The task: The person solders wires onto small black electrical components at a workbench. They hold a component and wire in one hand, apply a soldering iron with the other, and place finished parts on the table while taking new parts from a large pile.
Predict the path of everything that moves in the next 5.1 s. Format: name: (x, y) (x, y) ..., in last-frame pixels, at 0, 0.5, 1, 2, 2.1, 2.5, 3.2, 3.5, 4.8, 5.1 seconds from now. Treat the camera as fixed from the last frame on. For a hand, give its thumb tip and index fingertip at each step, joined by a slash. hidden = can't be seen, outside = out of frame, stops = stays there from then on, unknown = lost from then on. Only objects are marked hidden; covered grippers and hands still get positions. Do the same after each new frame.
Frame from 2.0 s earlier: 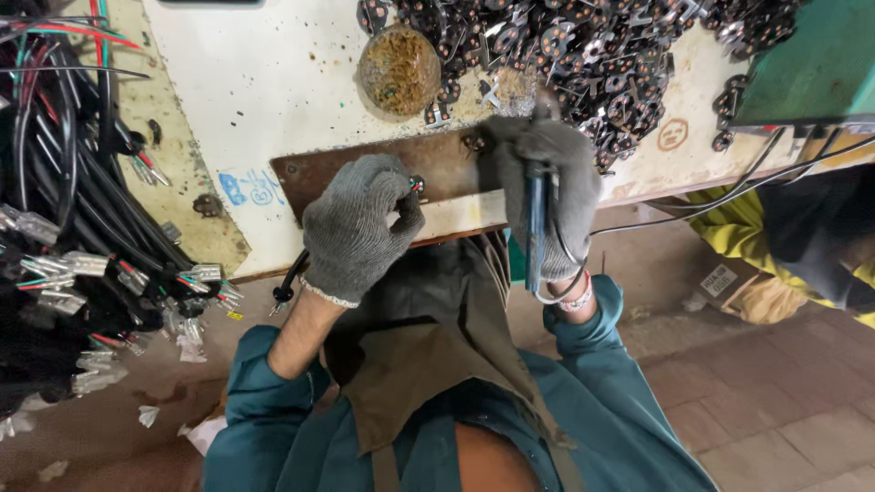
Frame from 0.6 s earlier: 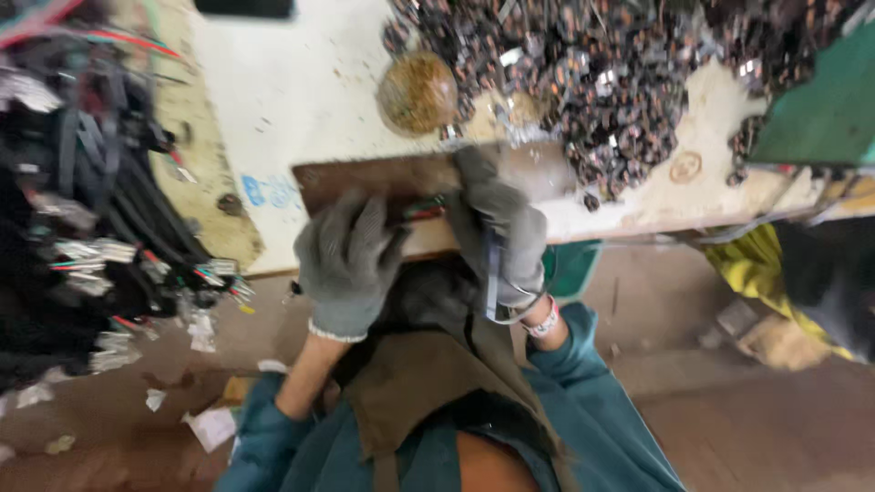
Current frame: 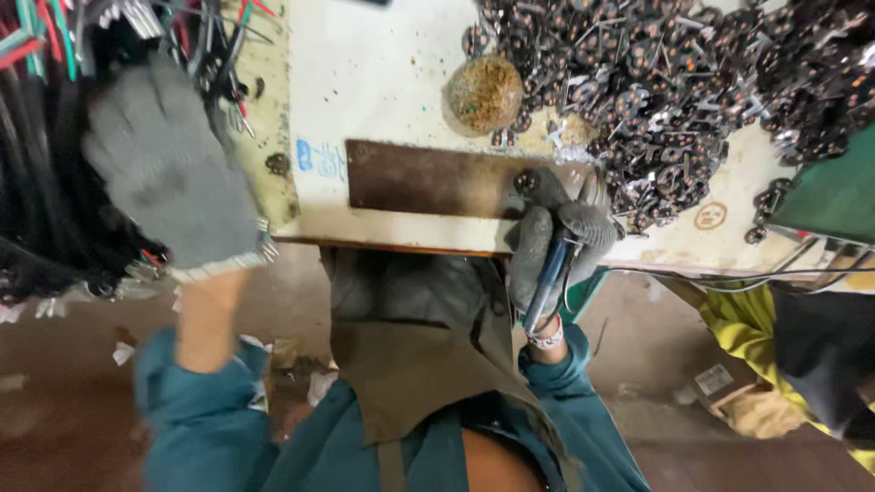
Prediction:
blue-handled soldering iron: (561, 254) (558, 281) (532, 290) (521, 270) (533, 275) (540, 274) (516, 282) (547, 273) (537, 282) (517, 279)
black cable with red and green wires: hidden (288, 238) (426, 249) (435, 242) (436, 242) (438, 242) (438, 244) (440, 248) (439, 215) (440, 213)
small round black component: (526, 182) (526, 182) (526, 182) (526, 182) (526, 182) (526, 182) (526, 182) (526, 182) (489, 190) (491, 188)
left hand: (234, 143)/(213, 112) (327, 213)/(326, 190) (439, 257)/(433, 244) (447, 243)/(449, 232) (446, 241)/(446, 230) (450, 245)/(447, 230) (453, 250)/(453, 237) (459, 257)/(460, 240) (473, 206)/(473, 191) (478, 203)/(476, 190)
right hand: (543, 212)/(568, 217) (546, 237)/(565, 205) (508, 243)/(518, 222) (463, 245)/(482, 232) (475, 246)/(512, 232) (471, 255)/(510, 230) (464, 245)/(501, 231) (478, 258)/(503, 238) (513, 262)/(526, 244) (495, 256)/(503, 245)

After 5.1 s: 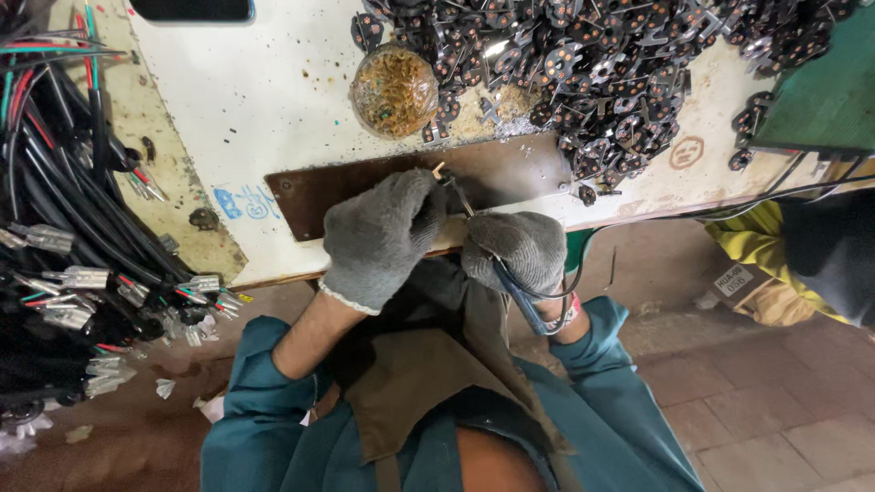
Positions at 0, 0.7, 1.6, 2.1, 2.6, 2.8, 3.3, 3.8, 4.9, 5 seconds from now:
blue-handled soldering iron: (498, 262) (514, 262) (499, 260) (537, 257) (451, 278) (493, 279) (504, 253) (512, 247) stops
black cable with red and green wires: (396, 219) (399, 219) (399, 217) (386, 223) (393, 223) (396, 224) (400, 235) (400, 232) (390, 233) (384, 234)
small round black component: (444, 178) (445, 177) (445, 178) (426, 191) (430, 187) (432, 190) (435, 195) (440, 191) (413, 189) (405, 184)
left hand: (434, 198)/(428, 185) (441, 201)/(433, 184) (439, 199)/(432, 185) (425, 207)/(418, 196) (428, 204)/(414, 204) (433, 201)/(419, 199) (421, 236)/(422, 224) (423, 227)/(421, 219) stops
right hand: (471, 243)/(474, 231) (477, 231)/(485, 224) (464, 238)/(473, 225) (551, 240)/(543, 222) (435, 256)/(435, 244) (442, 246)/(447, 237) (440, 233)/(448, 228) (451, 224)/(464, 218) (451, 236)/(475, 204) (453, 236)/(476, 205)

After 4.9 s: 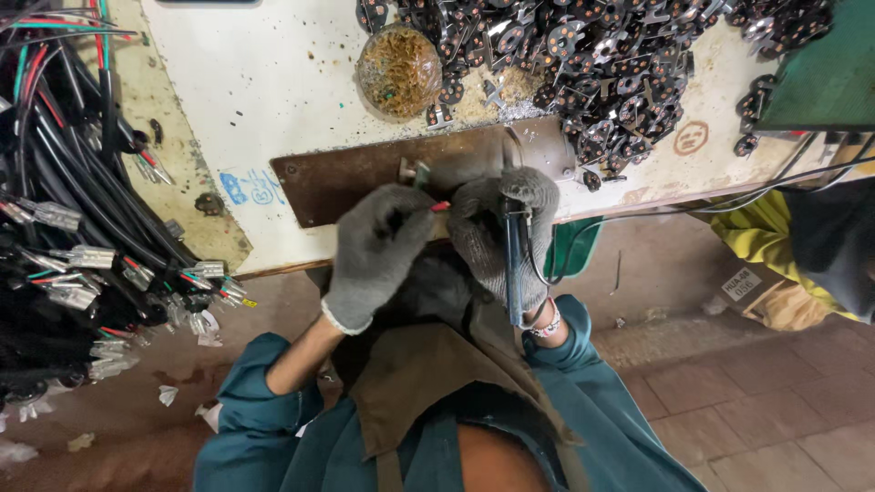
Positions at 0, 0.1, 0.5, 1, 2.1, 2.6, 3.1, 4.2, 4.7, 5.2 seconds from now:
blue-handled soldering iron: (515, 230) (518, 233) (522, 230) (524, 241) (506, 232) (508, 221) (502, 221) (507, 253) (496, 259) (497, 254)
black cable with red and green wires: (394, 219) (388, 219) (408, 225) (413, 228) (397, 221) (407, 214) (408, 208) stops
small round black component: (417, 172) (408, 167) (432, 176) (435, 182) (419, 180) (446, 177) stops
left hand: (422, 213)/(425, 207) (421, 213)/(420, 209) (438, 221)/(437, 215) (439, 222)/(440, 219) (423, 221)/(418, 211) (436, 199)/(433, 184) (438, 184)/(435, 172) (443, 183)/(436, 172) (441, 200)/(438, 179) (439, 194)/(435, 175)
right hand: (455, 223)/(479, 189) (457, 223)/(480, 190) (457, 221)/(470, 202) (458, 223)/(486, 203) (464, 206)/(480, 197) (456, 192)/(478, 176) (452, 195)/(460, 165) (470, 238)/(480, 222) (469, 258)/(472, 240) (472, 229)/(476, 220)

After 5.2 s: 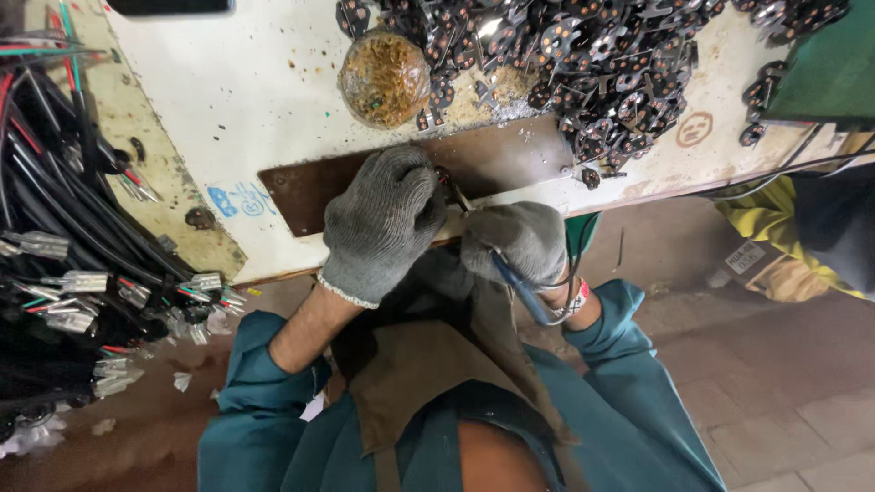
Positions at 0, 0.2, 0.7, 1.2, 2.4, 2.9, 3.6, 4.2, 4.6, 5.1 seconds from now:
blue-handled soldering iron: (495, 256) (500, 254) (490, 253) (548, 263) (531, 208) (518, 232) (484, 243) (475, 223) (545, 216) (535, 209)
black cable with red and green wires: (399, 212) (399, 212) (399, 210) (366, 220) (370, 218) (369, 217) (373, 220) (363, 234) (301, 211) (202, 174)
small round black component: (440, 175) (441, 175) (443, 178) (403, 183) (405, 181) (406, 180) (407, 183) hidden hidden hidden
small round black component: hidden hidden hidden hidden hidden (484, 156) (479, 161) (469, 161) stops
left hand: (433, 197)/(429, 179) (434, 200)/(431, 181) (434, 201)/(429, 185) (406, 198)/(399, 191) (399, 198)/(390, 190) (400, 199)/(391, 190) (402, 198)/(395, 190) (413, 220)/(405, 198) (381, 223)/(380, 180) (147, 237)/(80, 214)
right hand: (468, 229)/(472, 221) (469, 233)/(473, 220) (467, 245)/(467, 229) (492, 220)/(515, 206) (508, 126)/(525, 133) (495, 184)/(497, 188) (478, 213)/(483, 192) (453, 198)/(466, 190) (505, 172)/(545, 174) (502, 173)/(530, 175)

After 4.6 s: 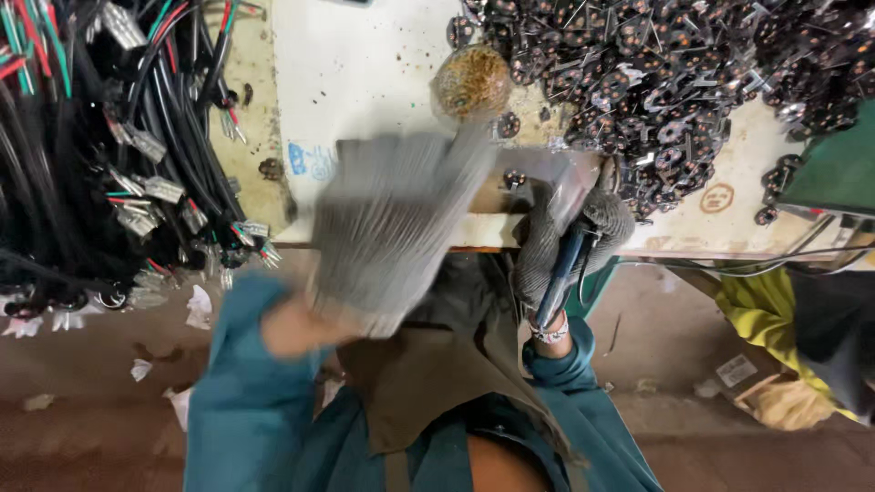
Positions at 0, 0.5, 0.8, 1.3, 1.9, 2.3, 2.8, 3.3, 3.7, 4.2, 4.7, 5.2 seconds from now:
blue-handled soldering iron: (574, 246) (567, 236) (561, 239) (503, 275) (547, 261) (551, 273) (523, 275) (561, 262) (551, 242) (545, 235) (535, 280) (517, 275)
black cable with red and green wires: (356, 192) (286, 136) (236, 96) stops
black cable with red and green wires: hidden hidden (170, 154) (438, 252) (433, 230) (435, 239) (431, 232) (449, 244) (416, 135) (428, 202) (417, 219) (416, 221)
small round black component: (513, 179) (513, 179) (513, 179) (513, 179) (513, 179) (513, 179) (513, 179) (513, 179) (513, 179) (516, 177) (489, 182) (487, 180)
left hand: (435, 209)/(447, 167) (219, 178)/(176, 139) (225, 173)/(188, 141) (441, 271)/(440, 247) (451, 235)/(452, 220) (454, 243)/(452, 227) (445, 231)/(447, 226) (476, 249)/(479, 241) (449, 130)/(435, 131) (460, 190)/(451, 184) (473, 199)/(470, 187) (476, 205)/(473, 186)
right hand: (545, 200)/(581, 208) (542, 200)/(569, 204) (534, 196)/(557, 197) (493, 238)/(507, 242) (486, 238)/(504, 233) (478, 243)/(501, 227) (472, 243)/(492, 234) (503, 238)/(519, 230) (510, 200)/(537, 191) (516, 194)/(545, 193) (506, 241)/(526, 230) (495, 252)/(502, 239)

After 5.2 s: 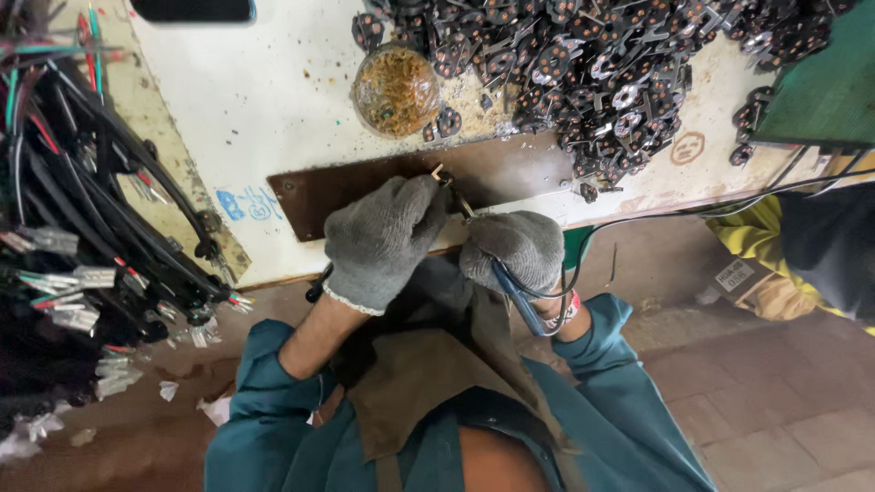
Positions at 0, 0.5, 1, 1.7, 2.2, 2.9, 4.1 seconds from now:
blue-handled soldering iron: (495, 265) (503, 259) (492, 262) (492, 262) (538, 263) (495, 273) (517, 239)
black cable with red and green wires: (379, 235) (381, 232) (378, 231) (377, 230) (357, 245) (364, 239) (401, 239)
small round black component: (443, 178) (444, 177) (442, 179) (444, 180) (421, 193) (428, 189) (432, 189)
left hand: (438, 204)/(430, 186) (441, 200)/(434, 180) (437, 201)/(430, 184) (437, 201)/(428, 189) (420, 199)/(406, 208) (429, 199)/(413, 201) (430, 234)/(429, 231)
right hand: (469, 244)/(473, 232) (476, 232)/(479, 228) (467, 244)/(470, 234) (459, 253)/(466, 233) (495, 244)/(511, 231) (459, 241)/(456, 215) (451, 233)/(457, 221)

